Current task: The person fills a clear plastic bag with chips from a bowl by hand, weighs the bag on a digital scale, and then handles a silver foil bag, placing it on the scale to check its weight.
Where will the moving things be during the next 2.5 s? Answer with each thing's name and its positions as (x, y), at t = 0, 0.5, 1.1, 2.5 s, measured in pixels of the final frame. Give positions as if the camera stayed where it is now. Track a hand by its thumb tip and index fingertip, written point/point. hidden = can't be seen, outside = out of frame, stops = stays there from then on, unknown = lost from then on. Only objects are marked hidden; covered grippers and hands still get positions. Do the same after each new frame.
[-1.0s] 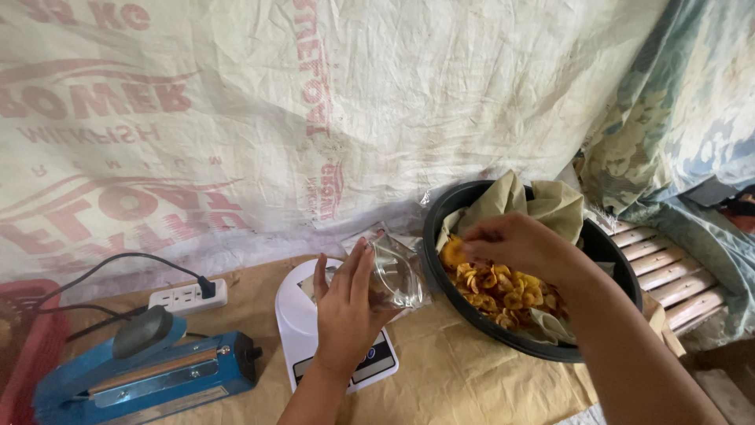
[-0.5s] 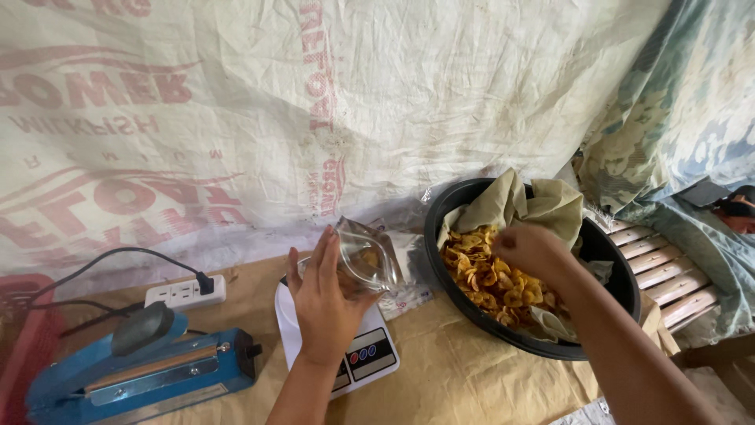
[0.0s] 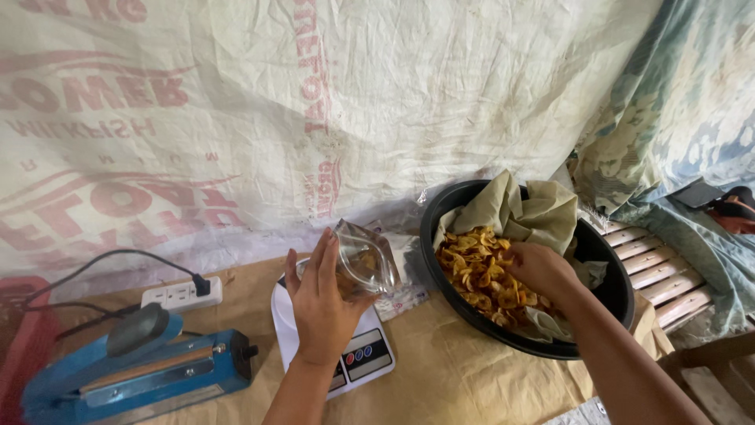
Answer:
clear plastic bag of chips: (360, 263) (378, 268) (371, 269) (367, 266)
left hand: (383, 294)/(334, 241) (391, 301)/(353, 246) (388, 296)/(345, 242) (385, 293)/(338, 244)
right hand: (511, 270)/(507, 258) (457, 235)/(457, 230) (502, 301)/(496, 278) (487, 273)/(494, 274)

